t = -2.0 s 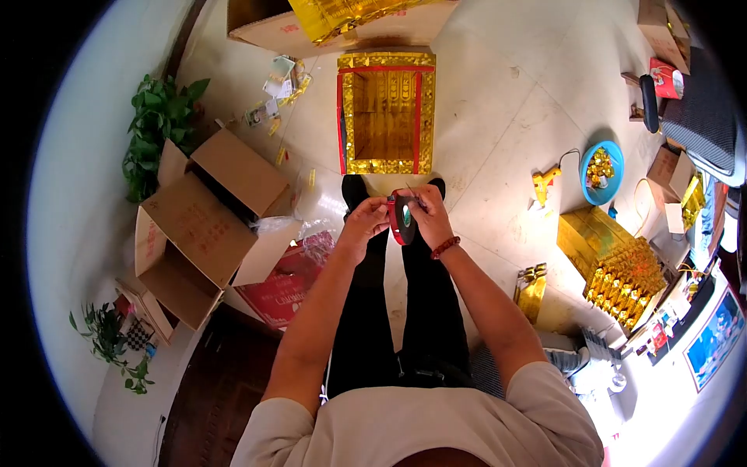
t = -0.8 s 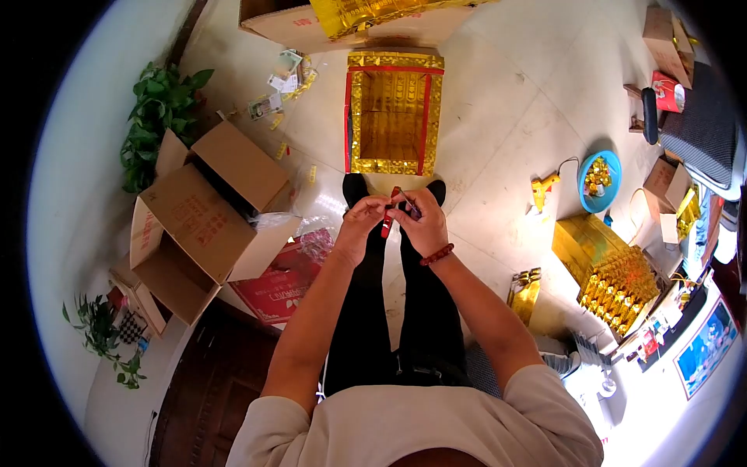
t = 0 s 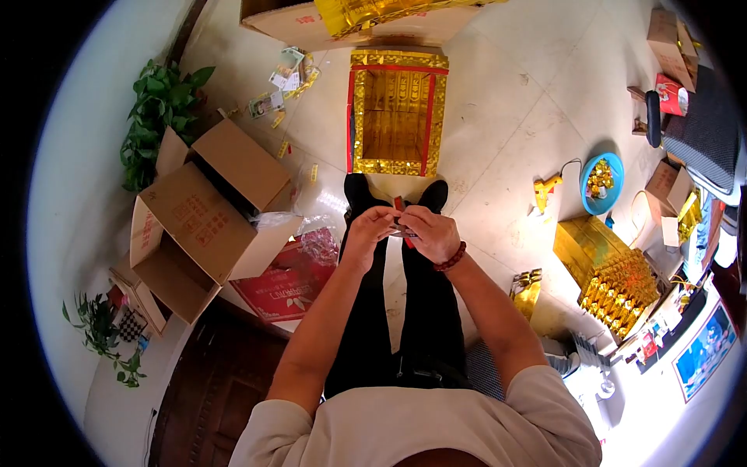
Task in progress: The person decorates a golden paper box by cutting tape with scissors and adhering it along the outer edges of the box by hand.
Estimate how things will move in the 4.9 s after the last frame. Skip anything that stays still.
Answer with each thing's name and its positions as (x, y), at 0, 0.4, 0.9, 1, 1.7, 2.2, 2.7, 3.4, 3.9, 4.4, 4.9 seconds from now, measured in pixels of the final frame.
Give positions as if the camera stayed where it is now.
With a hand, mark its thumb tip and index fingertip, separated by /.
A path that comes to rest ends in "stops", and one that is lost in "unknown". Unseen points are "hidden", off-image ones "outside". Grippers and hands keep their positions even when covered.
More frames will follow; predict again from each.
black tape roll with red backing: (400, 217) (392, 192) (379, 190) (380, 196) (347, 218) (332, 186) (332, 169) (329, 167) stops
small scissors: (404, 232) (402, 238) (396, 237) (392, 235) (438, 197) (433, 197) (428, 186) stops
left hand: (390, 216)/(396, 213) (391, 210)/(384, 189) (359, 209)/(353, 178) (372, 224)/(362, 187) (351, 221)/(348, 206) (338, 194)/(330, 184) (344, 178)/(331, 171) (343, 173)/(328, 168) (344, 168)/(328, 165) stops
right hand: (406, 227)/(405, 218) (410, 230)/(404, 220) (394, 233)/(392, 222) (391, 233)/(390, 221) (417, 195)/(422, 200) (417, 189)/(422, 195) (417, 175)/(419, 180) (416, 173)/(416, 180) (415, 172)/(416, 178) (416, 174)/(422, 186) (417, 176)/(422, 184)

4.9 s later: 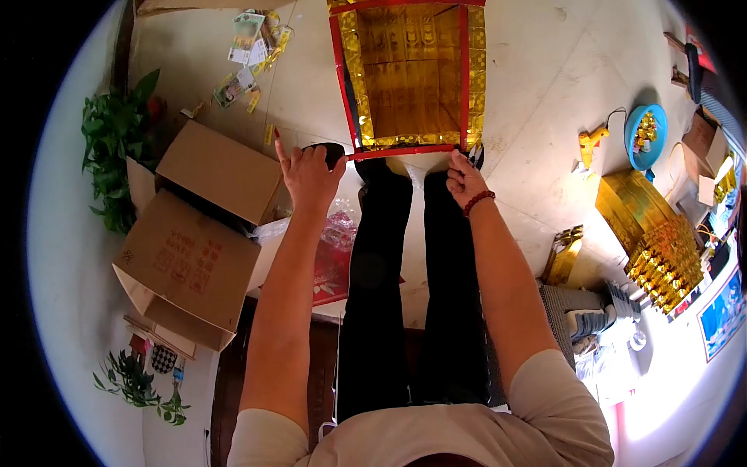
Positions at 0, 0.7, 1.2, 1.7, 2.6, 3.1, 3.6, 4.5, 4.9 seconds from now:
black tape roll with red backing: (323, 156) (323, 156) (324, 160) (324, 161) (324, 164) (325, 165) (325, 166) (306, 202) (309, 226)
small scissors: (473, 158) (476, 160) (407, 187) (366, 177) (360, 169) (363, 168) (361, 167) (349, 195) (407, 170)
left hand: (343, 158)/(322, 152) (340, 159)/(322, 155) (340, 161)/(323, 157) (339, 162)/(322, 157) (339, 163)/(320, 159) (337, 165)/(320, 163) (338, 164)/(319, 166) (320, 198)/(304, 199) (327, 221)/(313, 226)
right hand: (455, 151)/(462, 161) (479, 152)/(467, 163) (414, 180)/(399, 189) (369, 175)/(356, 185) (364, 170)/(353, 179) (365, 166)/(355, 179) (365, 162)/(358, 178) (346, 200)/(360, 196) (400, 176)/(405, 184)

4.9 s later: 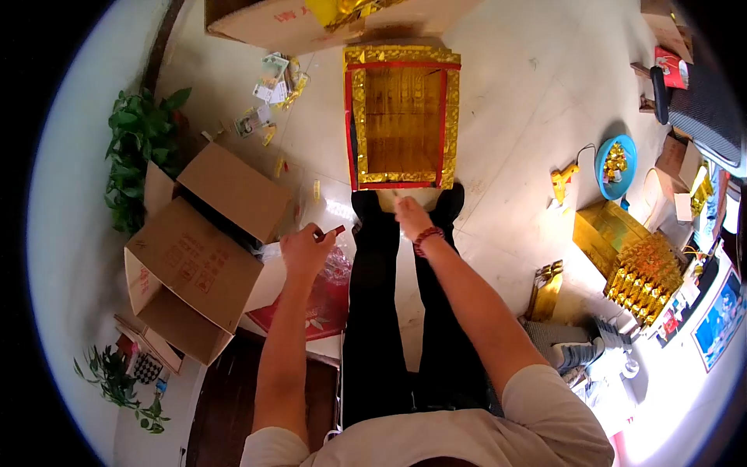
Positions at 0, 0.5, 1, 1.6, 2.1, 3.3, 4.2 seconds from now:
black tape roll with red backing: (315, 237) (396, 240) (443, 243) (460, 225) (475, 213) (448, 206) (438, 194)
small scissors: (397, 198) (440, 225) (486, 219) (498, 209) (508, 207) (484, 207) (476, 195)
red tape backing strip: (349, 126) (349, 126) (349, 126) (349, 126) (349, 126) (347, 117) (345, 82)
left hand: (331, 234)/(318, 238) (356, 221)/(381, 222) (407, 219)/(419, 217) (407, 227)/(410, 221) (370, 177)/(346, 154) (343, 138)/(340, 137) (335, 71)/(336, 72)
right hand: (391, 202)/(395, 210) (431, 234)/(427, 221) (471, 235)/(473, 230) (485, 218)/(484, 212) (496, 212)/(496, 212) (471, 208)/(471, 208) (461, 197)/(465, 197)

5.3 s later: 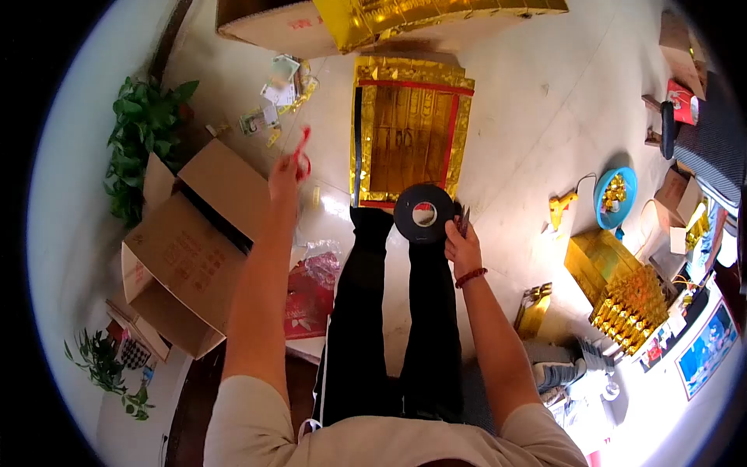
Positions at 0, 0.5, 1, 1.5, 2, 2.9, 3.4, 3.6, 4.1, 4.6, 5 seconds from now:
black tape roll with red backing: (424, 214) (452, 120) outside (422, 81) (394, 11) (398, 6) (391, 5) (390, 11) (390, 11) hidden hidden
small scissors: (463, 221) (519, 148) (631, 58) (496, 111) (452, 12) outside (472, 11) (498, 96) (449, 225) (445, 214) (435, 207)
red tape backing strip: (302, 154) (325, 241) (331, 230) (329, 247) (332, 247) (337, 242) (337, 240) (333, 240) (337, 239) (372, 207) (373, 207)
left hand: (295, 158)/(297, 156) (318, 238)/(319, 237) (320, 242)/(321, 240) (314, 251)/(317, 252) (313, 256)/(317, 257) (323, 256)/(323, 255) (321, 256)/(323, 255) (316, 252)/(318, 253) (330, 251)/(332, 247) (385, 239)/(383, 230) (412, 213)/(414, 208)
right hand: (448, 220)/(452, 221) (498, 146)/(500, 146) (594, 41)/(586, 46) (447, 113)/(469, 107) (403, 11)/(431, 8) (412, 9)/outside (435, 23)/(461, 15) (481, 100)/(477, 108) (442, 224)/(444, 225) (448, 217)/(452, 217) (443, 211)/(446, 208)

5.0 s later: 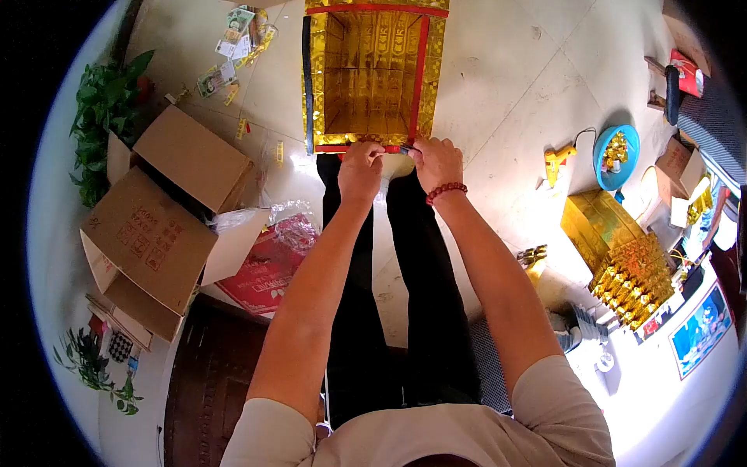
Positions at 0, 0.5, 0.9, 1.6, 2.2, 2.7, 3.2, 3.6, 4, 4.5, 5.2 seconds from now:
small scissors: (405, 149) (400, 151) (419, 158) (432, 162) (456, 133) (441, 127) (336, 172) (325, 170) hidden hidden (496, 65)
red tape backing strip: (350, 148) (350, 148) (350, 148) (353, 148) (251, 204) (258, 166) stops
left hand: (377, 157)/(379, 151) (386, 149)/(386, 144) (393, 147)/(395, 145) (389, 159)/(390, 149) (242, 219)/(241, 210) (300, 176)/(297, 160) (315, 168)/(309, 151) (319, 161)/(310, 152) (311, 159)/(309, 153) (313, 159)/(312, 151) (274, 135)/(297, 126)
right hand: (416, 153)/(419, 149) (413, 152)/(415, 153) (425, 162)/(428, 161) (430, 163)/(434, 164) (442, 135)/(446, 136) (431, 122)/(438, 122) (344, 176)/(339, 156) (334, 167)/(339, 155) (322, 158)/(328, 155) (358, 80)/(359, 68) (488, 64)/(491, 67)

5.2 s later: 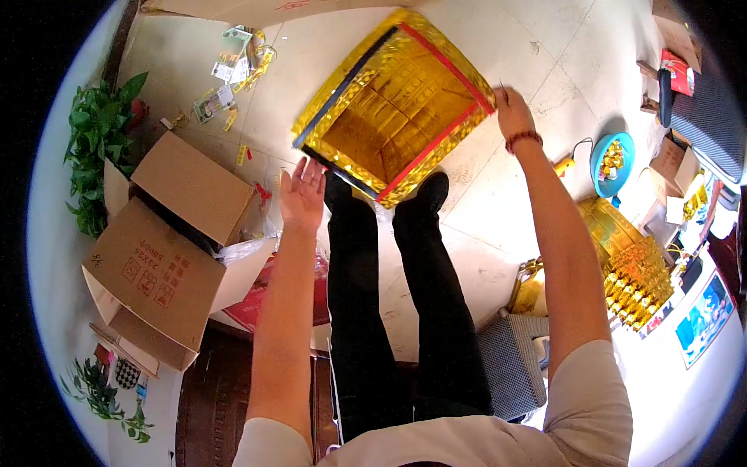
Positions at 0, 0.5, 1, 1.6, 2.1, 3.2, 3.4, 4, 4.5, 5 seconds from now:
small scissors: (503, 91) (513, 149) (499, 151) (486, 157) (483, 159) (484, 161) (473, 166) (467, 182) (467, 170) (483, 161)
golden paper box: (394, 109) (405, 115) (401, 94) stops
left hand: (282, 168)/(305, 157) (294, 135)/(314, 135) (291, 111)/(304, 109) (350, 221)/(346, 212) (355, 305)/(354, 295) (363, 306)/(361, 297) (363, 306)/(361, 297) (365, 305)/(363, 297) (365, 305)/(363, 296) (339, 230)/(334, 221)
right hand: (496, 90)/(498, 92) (507, 145)/(504, 139) (489, 150)/(486, 146) (475, 158)/(478, 161) (465, 155)/(467, 166) (476, 158)/(483, 156) (475, 169)/(478, 151) (471, 187)/(475, 153) (471, 177)/(472, 150) (476, 159)/(485, 145)

